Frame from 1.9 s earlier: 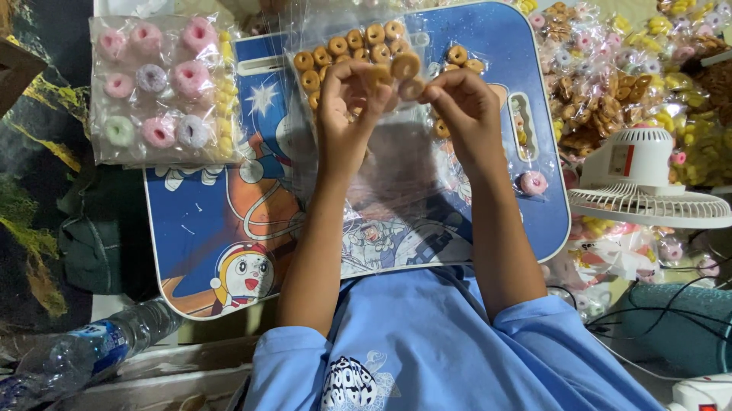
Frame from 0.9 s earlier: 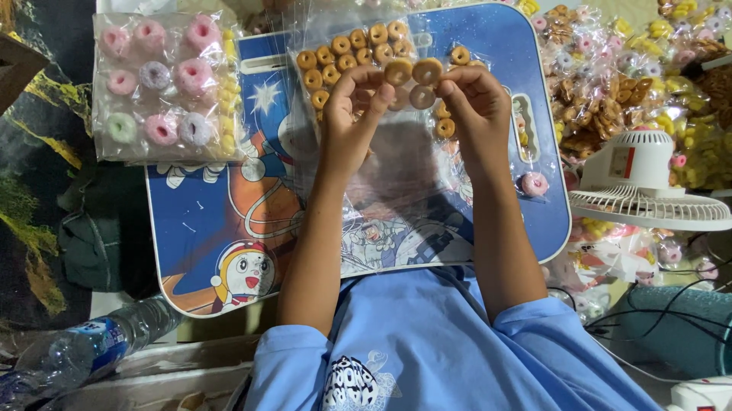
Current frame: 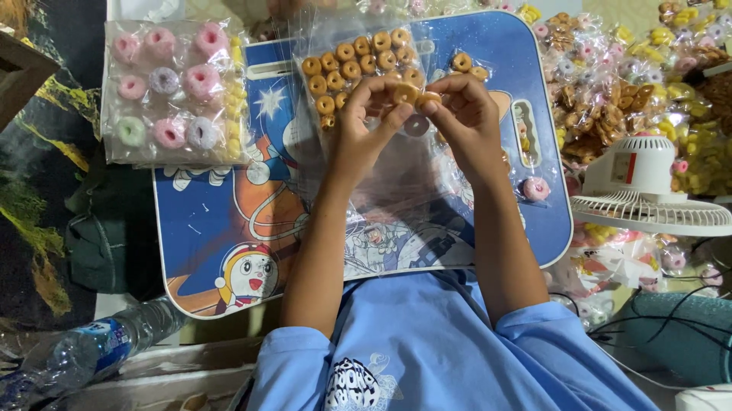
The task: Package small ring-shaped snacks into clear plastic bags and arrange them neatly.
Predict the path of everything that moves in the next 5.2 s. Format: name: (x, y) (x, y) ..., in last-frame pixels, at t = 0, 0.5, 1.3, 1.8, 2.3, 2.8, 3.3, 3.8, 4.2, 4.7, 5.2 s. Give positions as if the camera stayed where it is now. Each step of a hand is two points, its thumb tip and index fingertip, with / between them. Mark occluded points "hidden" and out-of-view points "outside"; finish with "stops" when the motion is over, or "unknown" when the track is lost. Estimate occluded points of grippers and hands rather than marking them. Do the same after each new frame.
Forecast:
small clear packet of four brown ring snacks: (415, 107) (417, 105) (417, 94) (412, 88) (405, 87) (407, 85) (409, 88) (404, 96) stops
left hand: (408, 108)/(406, 91) (416, 114)/(405, 83) (417, 111)/(399, 84) (412, 109)/(403, 82) (395, 99)/(389, 84) (386, 95)/(383, 78) (397, 100)/(394, 88) (390, 100)/(392, 79) (382, 95)/(385, 91) (389, 94)/(387, 86) (397, 102)/(388, 86)
right hand: (427, 101)/(430, 93) (426, 100)/(439, 84) (431, 97)/(442, 83) (445, 88)/(448, 87) (434, 94)/(433, 80) (430, 95)/(432, 76) (433, 88)/(430, 80) (432, 93)/(430, 84) (432, 91)/(434, 87) (423, 98)/(427, 83) (426, 95)/(430, 81)

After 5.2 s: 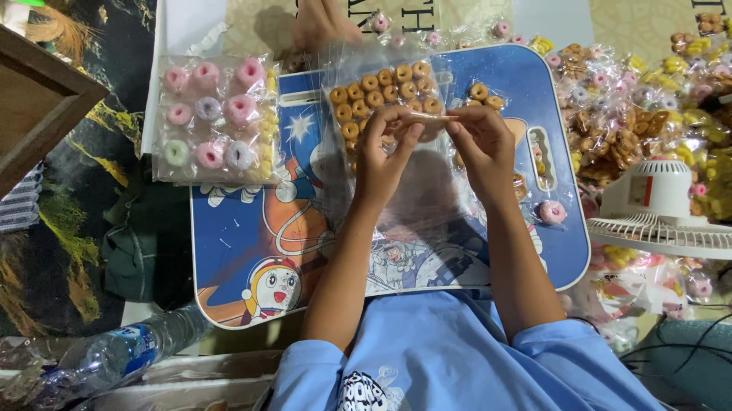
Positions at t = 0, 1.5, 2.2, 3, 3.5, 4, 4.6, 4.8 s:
small clear packet of four brown ring snacks: (427, 124) (508, 107) (400, 217) (416, 170) (414, 169) (405, 168) (364, 169) (361, 169)
left hand: (420, 128)/(411, 113) (387, 208)/(384, 206) stops
right hand: (446, 122)/(449, 109) (518, 124)/(542, 89) (436, 279)/(417, 248) (392, 238)/(409, 185) (394, 239)/(402, 200) (387, 241)/(406, 197) (374, 240)/(374, 199) (372, 234)/(372, 199)

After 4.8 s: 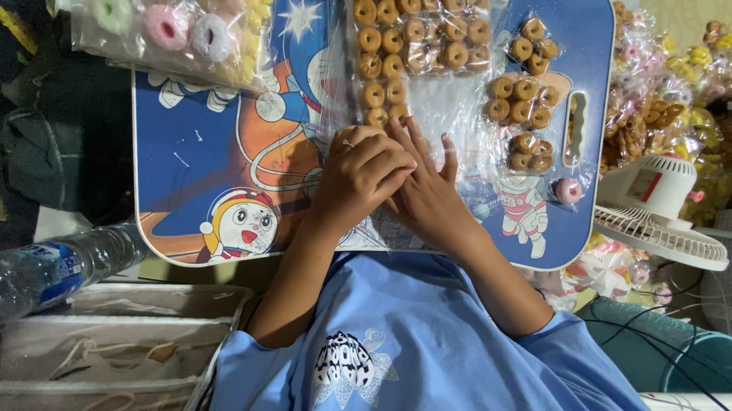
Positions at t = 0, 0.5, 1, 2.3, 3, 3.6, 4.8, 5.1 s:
small clear packet of four brown ring snacks: (533, 47) (533, 47) (533, 47) (566, 44) (494, 82) (483, 69) (485, 76) (493, 82)
left hand: (412, 166)/(411, 164) (411, 166)/(411, 165) (415, 166)/(416, 160) (412, 165)/(418, 159) (494, 74)/(489, 55) (470, 89)/(456, 56) (478, 89)/(467, 56) (478, 102)/(464, 75)
right hand: (377, 188)/(384, 145) (391, 196)/(393, 142) (384, 192)/(392, 130) (553, 53)/(590, 37) (495, 100)/(512, 55) (496, 89)/(532, 52) (502, 89)/(527, 45) (509, 85)/(543, 47)

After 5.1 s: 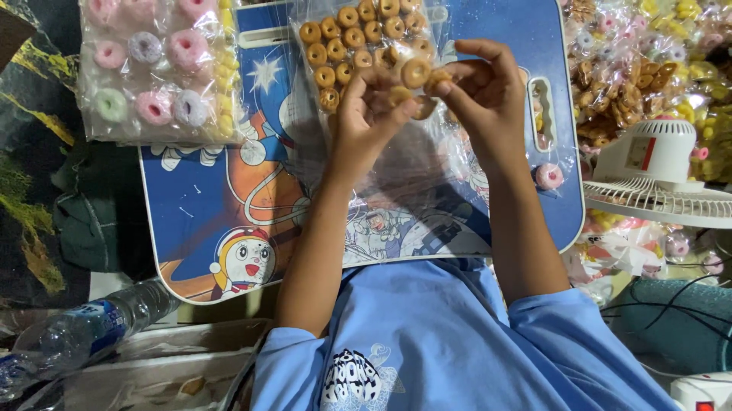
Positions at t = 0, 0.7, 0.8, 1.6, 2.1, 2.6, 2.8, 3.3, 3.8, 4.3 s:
small clear packet of four brown ring snacks: (419, 89) (410, 97) (410, 96) (412, 83) (414, 78) (405, 68) (409, 75) (400, 100) (397, 102) (407, 91)
left hand: (411, 109)/(396, 88) (410, 108)/(403, 84) (412, 111)/(402, 80) (403, 108)/(399, 76) (401, 102)/(399, 86) (388, 94)/(389, 79) (390, 98)/(391, 80) (384, 93)/(390, 80) (400, 105)/(395, 82) (403, 105)/(389, 71)
right hand: (436, 88)/(458, 48) (437, 88)/(451, 64) (437, 88)/(452, 64) (432, 95)/(444, 65) (432, 92)/(449, 63) (425, 104)/(440, 65) (433, 95)/(446, 53) (424, 105)/(426, 74) (421, 107)/(424, 78) (418, 108)/(424, 78)

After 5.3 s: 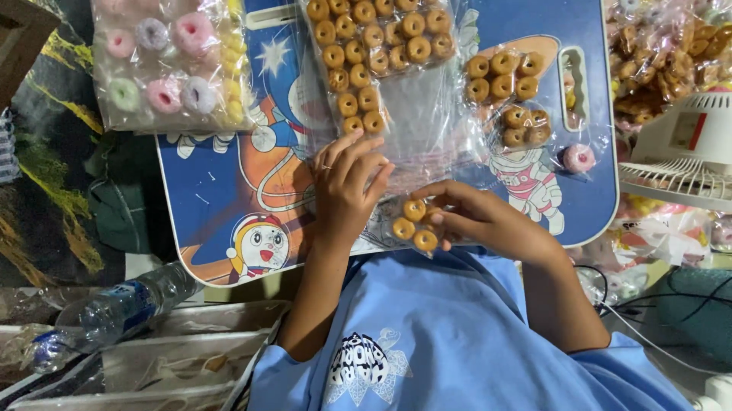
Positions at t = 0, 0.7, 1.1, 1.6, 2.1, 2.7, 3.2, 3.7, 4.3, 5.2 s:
small clear packet of four brown ring snacks: (420, 225) (429, 130) (417, 110) (396, 102) (399, 103) (404, 109) stops
small clear packet of four brown ring snacks: (489, 76) (489, 76) (489, 76) (489, 76) (489, 76) (489, 76) (489, 76) (508, 69) (445, 74) (429, 92)
left hand: (394, 166)/(385, 165) (391, 162)/(387, 162) (391, 162)/(384, 163) (390, 161)/(382, 164) (391, 162)/(382, 163) (392, 165)/(385, 163) (361, 173)/(370, 154) (371, 173)/(374, 152) (444, 79)/(435, 46) (414, 83)/(413, 75)
right hand: (435, 219)/(411, 201) (404, 226)/(414, 166) (387, 185)/(407, 123) (378, 170)/(387, 115) (385, 184)/(401, 122) (409, 239)/(401, 179) (495, 85)/(529, 52) (501, 86)/(527, 72) (439, 88)/(455, 44) (475, 54)/(461, 66)

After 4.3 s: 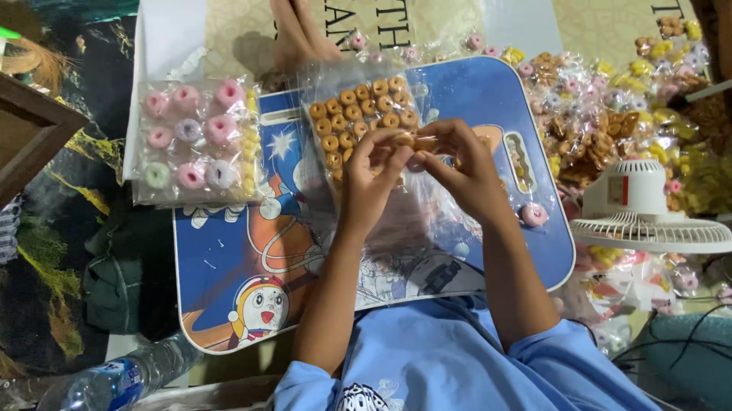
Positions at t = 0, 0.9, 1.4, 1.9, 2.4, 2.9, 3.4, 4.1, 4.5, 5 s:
small clear packet of four brown ring snacks: (414, 148) (404, 161) (406, 163) (415, 167) (415, 171) (394, 153) (396, 153) (396, 141) (400, 132) (402, 129)
left hand: (414, 152)/(405, 130) (392, 155)/(391, 151) (395, 159)/(394, 152) (403, 162)/(402, 153) (415, 176)/(409, 161) (384, 158)/(376, 147) (386, 157)/(388, 150) (385, 155)/(379, 143) (382, 154)/(379, 145) (386, 154)/(387, 141)
right hand: (411, 158)/(419, 129) (435, 135)/(426, 144) (428, 141)/(425, 145) (433, 139)/(428, 146) (436, 140)/(430, 146) (407, 164)/(417, 135) (409, 160)/(419, 134) (407, 159)/(426, 121) (415, 153)/(427, 126) (418, 149)/(430, 125)

